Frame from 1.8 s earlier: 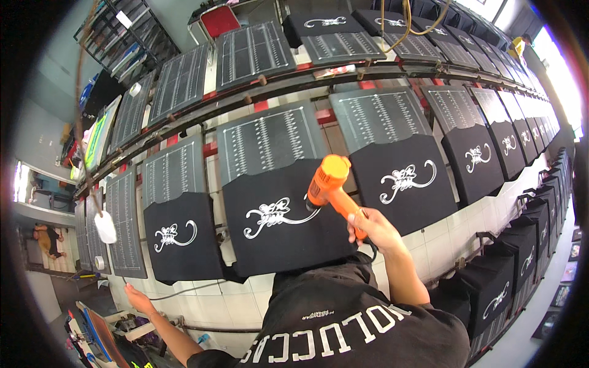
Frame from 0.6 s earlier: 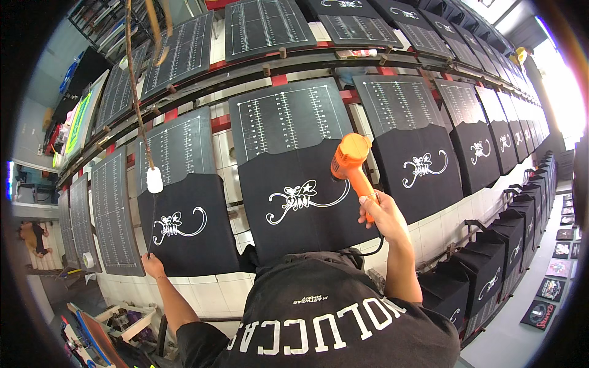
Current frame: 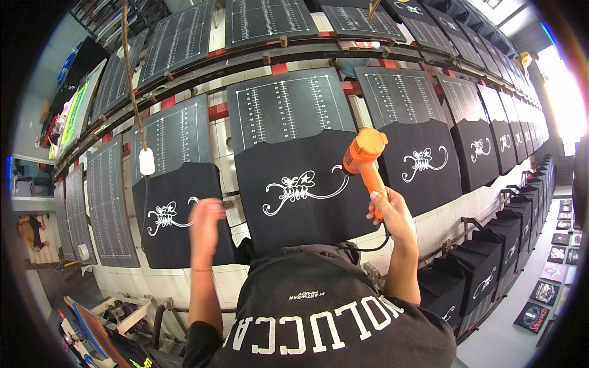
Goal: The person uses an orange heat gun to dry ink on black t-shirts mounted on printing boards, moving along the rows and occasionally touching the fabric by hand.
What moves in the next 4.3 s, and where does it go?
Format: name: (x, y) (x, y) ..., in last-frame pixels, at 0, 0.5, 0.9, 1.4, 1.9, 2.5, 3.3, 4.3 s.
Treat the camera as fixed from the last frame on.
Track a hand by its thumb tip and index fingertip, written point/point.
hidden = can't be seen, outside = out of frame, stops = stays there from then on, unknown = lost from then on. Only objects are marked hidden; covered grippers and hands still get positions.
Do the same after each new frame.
orange heat gun: (366, 163) (369, 175) (364, 186) (349, 191) (332, 188) (322, 178) (319, 172) (307, 175)
left hand: (213, 211)/(219, 211) (420, 320)/(400, 330) (417, 333)/(410, 332) (413, 339)/(413, 330) (414, 338)/(415, 325) (409, 323)/(401, 310) (256, 223)/(247, 210) (255, 207)/(242, 190)
right hand: (373, 192)/(370, 197) (378, 206)/(376, 209) (376, 218)/(373, 220) (364, 226)/(361, 225) (349, 221)/(347, 220) (335, 212)/(334, 208) (332, 204)/(331, 206) (315, 208)/(316, 212)

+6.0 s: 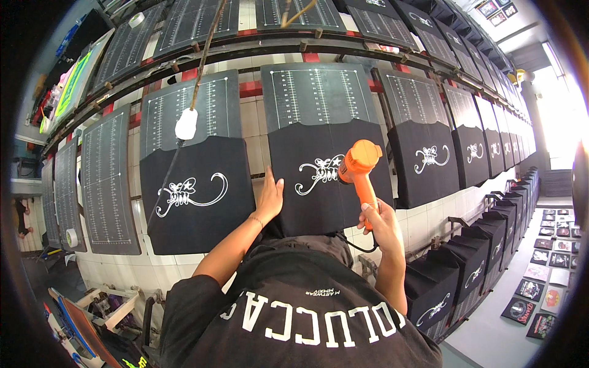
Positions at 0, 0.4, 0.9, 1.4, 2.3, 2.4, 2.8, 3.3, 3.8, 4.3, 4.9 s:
orange heat gun: (361, 173) (355, 169) (346, 170) (331, 158) (338, 164) (338, 169) (341, 169) (364, 173) (341, 174) (327, 185) (314, 179)
left hand: (282, 181)/(269, 167) (280, 172)/(273, 165) (283, 196)/(283, 194) (283, 182)/(282, 184) (287, 207)/(280, 205) (287, 207)/(281, 204) (287, 207)/(279, 216) (267, 212)/(267, 205) (217, 224)/(216, 225) stops
right hand: (365, 204)/(361, 206) (362, 199)/(358, 203) (352, 203)/(349, 203) (341, 189)/(337, 191) (347, 196)/(343, 196) (347, 201)/(344, 201) (349, 200)/(346, 201) (367, 204)/(363, 205) (352, 205)/(348, 205) (345, 217)/(342, 216) (332, 210)/(331, 208)

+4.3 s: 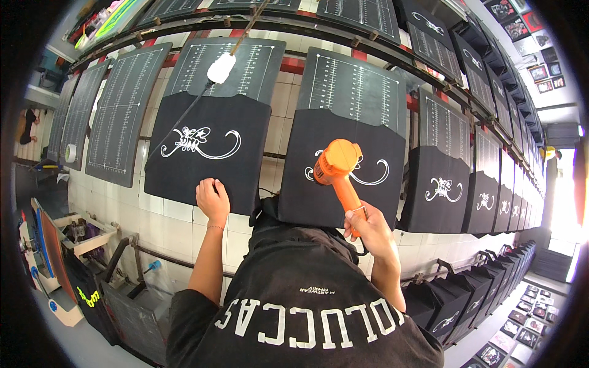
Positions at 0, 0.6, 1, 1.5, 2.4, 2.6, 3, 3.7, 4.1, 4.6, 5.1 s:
orange heat gun: (340, 175) (329, 164) (328, 163) (337, 176) (223, 118) (219, 120) (218, 121) (226, 118) (229, 122) (227, 134) (219, 144)
black power cord: (152, 155) (152, 155) (152, 155) (162, 144) (63, 159) (69, 150) (92, 139) (87, 137) stops
left hand: (217, 181)/(215, 183) (217, 181)/(215, 183) (217, 181)/(216, 183) (162, 154)/(153, 147) (64, 161)/(66, 167) (69, 154)/(71, 159) (87, 143)/(87, 145) (110, 132)/(111, 124) (163, 134)/(159, 124) (160, 156)/(157, 150) (158, 157)/(160, 164)
right hand: (348, 212)/(345, 211) (337, 200)/(335, 199) (335, 200)/(333, 199) (345, 212)/(342, 211) (216, 150)/(221, 160) (211, 151)/(218, 160) (208, 155)/(214, 162) (216, 149)/(221, 157) (221, 154)/(225, 163) (222, 168)/(227, 176) (216, 181)/(222, 186)

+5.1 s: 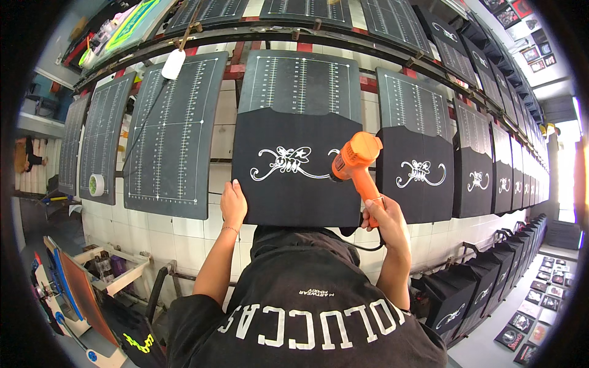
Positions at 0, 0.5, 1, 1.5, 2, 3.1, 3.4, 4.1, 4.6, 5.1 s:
orange heat gun: (359, 167) (351, 170) (336, 168) (322, 161) (312, 155) (323, 137) (322, 140) (313, 152) (298, 141) (285, 131)
left hand: (236, 181)/(234, 188) (233, 178)/(236, 186) (236, 177)/(237, 187) (238, 177)/(247, 184) (239, 154)/(244, 161) (240, 161)/(245, 165) (243, 139)/(249, 145) (241, 179)/(243, 186) (223, 189)/(225, 186) (156, 200)/(145, 199)
right hand: (366, 201)/(364, 205) (358, 205)/(356, 207) (346, 204)/(344, 206) (331, 195)/(329, 198) (317, 189)/(315, 195) (320, 170)/(318, 175) (316, 173)/(315, 179) (310, 188)/(309, 192) (299, 176)/(300, 183) (291, 166)/(293, 172)

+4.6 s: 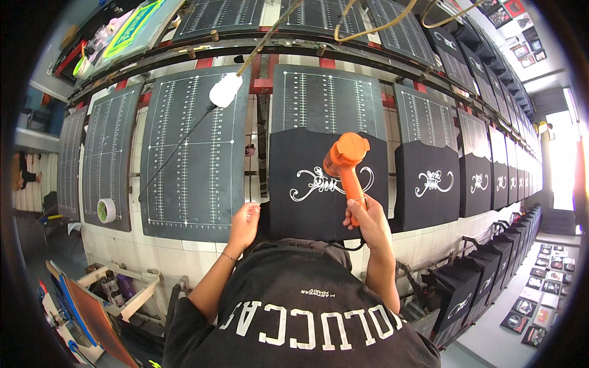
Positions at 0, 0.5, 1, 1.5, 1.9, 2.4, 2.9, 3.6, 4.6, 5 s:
orange heat gun: (347, 167) (335, 158) (336, 170) (315, 169) (319, 163) (344, 172) (356, 174) (343, 183) (333, 183) (320, 193)
left hand: (258, 210)/(258, 206) (180, 224)/(167, 223) (177, 222)/(164, 230) (175, 226)/(172, 237) stops
right hand: (351, 200)/(349, 205) (344, 191)/(342, 196) (350, 201)/(348, 205) (331, 202)/(330, 204) (334, 196)/(333, 199) (354, 206)/(352, 206) (363, 207)/(360, 208) (355, 218)/(352, 217) (345, 218)/(344, 220) (339, 227)/(338, 226)

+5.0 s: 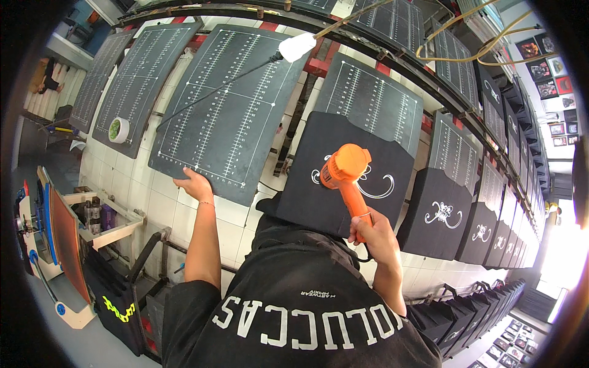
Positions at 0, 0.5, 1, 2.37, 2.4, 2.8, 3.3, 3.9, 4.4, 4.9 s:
orange heat gun: (347, 179) (336, 172) (338, 166) (389, 187) (389, 188) (363, 172) (458, 274) (446, 336) (443, 356) (439, 359)
black power cord: (164, 122) (164, 122) (164, 122) (189, 102) (183, 104) (246, 148) (331, 206) (440, 287) (479, 298) (468, 299)
left hand: (184, 168)/(174, 178) (185, 168)/(174, 180) (185, 169)/(175, 178) (181, 114)/(178, 113) (173, 116)/(171, 118) (165, 181)/(162, 179) (314, 221)/(307, 217) (453, 270)/(444, 269) (503, 279)/(498, 278) (493, 284)/(488, 284)
right hand: (355, 218)/(353, 217) (346, 211)/(343, 211) (345, 205)/(344, 205) (376, 220)/(370, 224) (376, 221)/(371, 225) (358, 210)/(345, 209) (444, 288)/(439, 281) (440, 335)/(441, 332) (445, 353)/(441, 353) (441, 358)/(437, 356)

